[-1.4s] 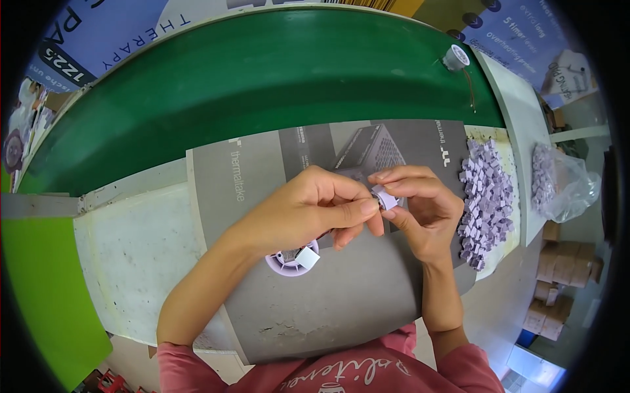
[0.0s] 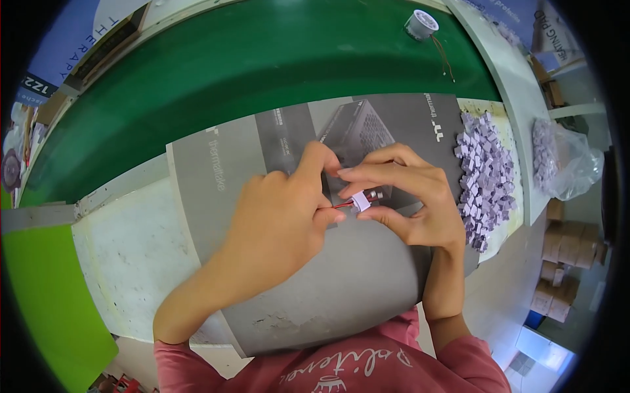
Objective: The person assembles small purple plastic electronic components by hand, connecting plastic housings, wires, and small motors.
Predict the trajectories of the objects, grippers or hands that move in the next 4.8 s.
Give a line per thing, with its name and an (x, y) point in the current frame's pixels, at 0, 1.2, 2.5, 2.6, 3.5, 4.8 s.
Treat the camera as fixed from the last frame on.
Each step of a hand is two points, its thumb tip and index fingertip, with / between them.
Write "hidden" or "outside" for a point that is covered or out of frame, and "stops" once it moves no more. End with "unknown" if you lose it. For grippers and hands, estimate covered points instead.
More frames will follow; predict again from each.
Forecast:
round purple motor housing with wires: hidden (298, 207) (235, 110) (157, 101) (112, 120) (112, 120)
round purple motor housing with wires: (421, 26) (421, 26) hidden hidden hidden (293, 235)
small purple plastic connector: (361, 201) (345, 205) (299, 78) (183, 80) hidden (98, 115)
left hand: (335, 213)/(329, 172) (296, 238)/(299, 185) (248, 149)/(234, 83) (175, 121)/(156, 87) (323, 37)/(310, 8) (362, 172)/(373, 162)
right hand: (366, 210)/(350, 177) (337, 219)/(333, 199) (421, 171)/(433, 118) (461, 170)/(477, 124) (455, 147)/(457, 134) (410, 150)/(391, 110)

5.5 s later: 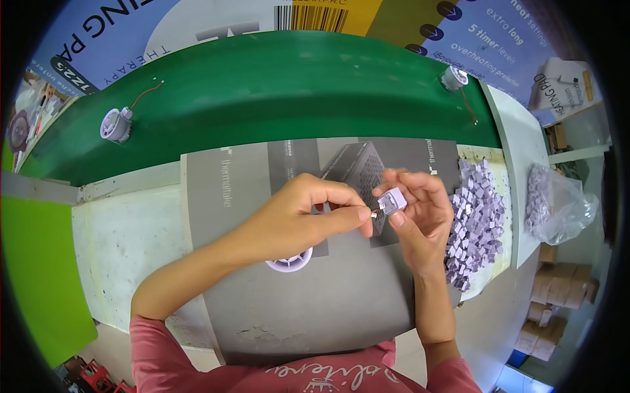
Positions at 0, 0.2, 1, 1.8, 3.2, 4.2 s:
round purple motor housing with wires: (289, 257) (289, 256) hidden (300, 252) (335, 224) (357, 213)
small purple plastic connector: (392, 201) (387, 205) (374, 214) (341, 224) (368, 217) (383, 219)
left hand: (366, 215)/(359, 233) (364, 214)/(359, 234) (362, 220)/(353, 212) (315, 266)/(310, 212) (325, 266)/(348, 203) (341, 259)/(364, 199)
right hand: (394, 213)/(397, 184) (382, 222)/(388, 197) (364, 224)/(368, 199) (344, 236)/(338, 216) (363, 233)/(369, 206) (370, 238)/(379, 220)

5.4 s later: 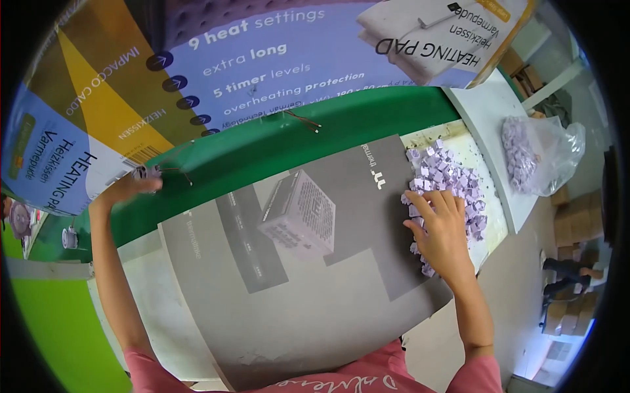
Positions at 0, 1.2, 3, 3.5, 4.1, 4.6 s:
round purple motor housing with wires: (148, 177) (106, 217) stops
small purple plastic connector: hidden (311, 251) (304, 245) (301, 245) (295, 259) (284, 275)
left hand: (153, 189)/(143, 153) (274, 269)/(271, 264) (283, 247)/(282, 241) (283, 255)/(281, 248) (286, 284)/(278, 258) (264, 298)/(260, 265)
right hand: (412, 223)/(412, 197) (322, 264)/(304, 204) (305, 256)/(295, 229) (304, 254)/(293, 230) (303, 266)/(291, 250) (293, 286)/(284, 270)

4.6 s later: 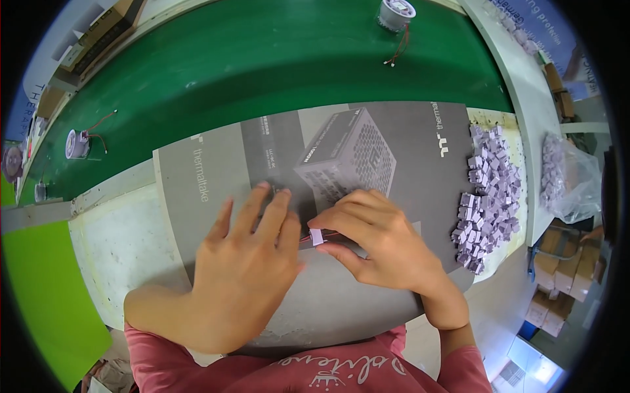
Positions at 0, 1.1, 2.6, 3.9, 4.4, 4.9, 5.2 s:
round purple motor housing with wires: hidden (301, 229) (313, 200) (127, 105) (64, 136) stops
round purple motor housing with wires: (396, 14) (396, 14) (396, 14) hidden hidden (260, 265) (267, 297)
small purple plastic connector: (317, 236) (336, 220) hidden hidden (75, 124) stops
small purple plastic connector: hidden hidden hidden hidden hidden (442, 220) (415, 180)
left hand: (286, 261)/(291, 220) (303, 257)/(308, 201) (327, 219)/(339, 172) (138, 109)/(129, 78) (246, 46)/(240, 24) (290, 250)/(281, 242) (343, 266)/(362, 260)
right hand: (325, 250)/(321, 229) (335, 236)/(333, 203) (332, 155)/(328, 113) (464, 228)/(471, 211) (438, 247)/(448, 231) (437, 234)/(438, 197) (414, 197)/(407, 152)

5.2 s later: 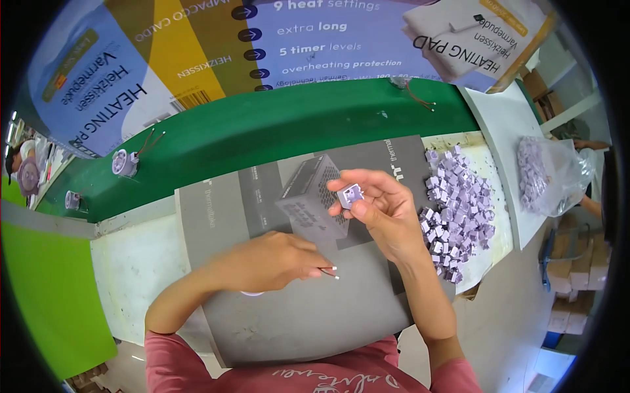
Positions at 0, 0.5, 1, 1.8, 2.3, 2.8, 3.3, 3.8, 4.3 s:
round purple motor housing with wires: (252, 291) (263, 276) (257, 272) (249, 266) (245, 263) (246, 267) (245, 269) (271, 274) (267, 253)
small purple plastic connector: (349, 196) (330, 194) (329, 205) (326, 207) (324, 210) (316, 218) (309, 232) (307, 237) (296, 250)
left hand: (314, 273)/(331, 269) (303, 234)/(304, 234) (301, 214)/(304, 220) (307, 212)/(313, 224) (308, 216)/(313, 231) (314, 226)/(319, 238) (309, 245)/(297, 209) (280, 302)/(270, 258) (271, 289)/(272, 244)
right hand: (351, 207)/(341, 176) (330, 195)/(322, 182) (339, 210)/(324, 189) (330, 217)/(325, 188) (330, 219)/(321, 198) (331, 223)/(321, 207) (330, 241)/(313, 219) (324, 243)/(312, 230) (310, 259)/(299, 244)

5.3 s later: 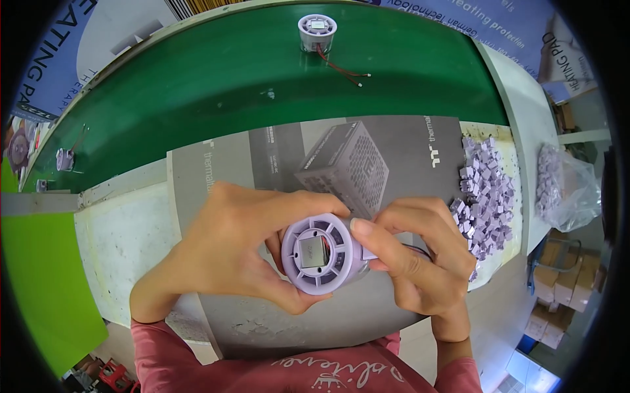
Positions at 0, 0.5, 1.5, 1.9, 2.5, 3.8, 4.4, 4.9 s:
round purple motor housing with wires: (320, 253) (330, 215) (122, 106) stops
round purple motor housing with wires: (317, 33) (317, 33) (287, 199) (278, 263) hidden (276, 258) (275, 261) (275, 263)
small purple plastic connector: (368, 250) (344, 208) (191, 125) (135, 95) stops
small purple plastic connector: hidden hidden hidden hidden (417, 166) (369, 193) (366, 194) (355, 209)
left hand: (314, 288)/(336, 219) (305, 251)/(318, 174) (259, 61)/(257, 45) (270, 251)/(265, 228) (336, 235)/(350, 229) (343, 208)/(342, 213) (338, 208)/(336, 208) (346, 211)/(338, 215)
right hand: (371, 261)/(352, 228) (357, 225)/(353, 180) (438, 225)/(446, 210) (435, 233)/(443, 215) (421, 187)/(408, 135) (362, 209)/(358, 169) (359, 208)/(354, 178) (348, 216)/(345, 188)

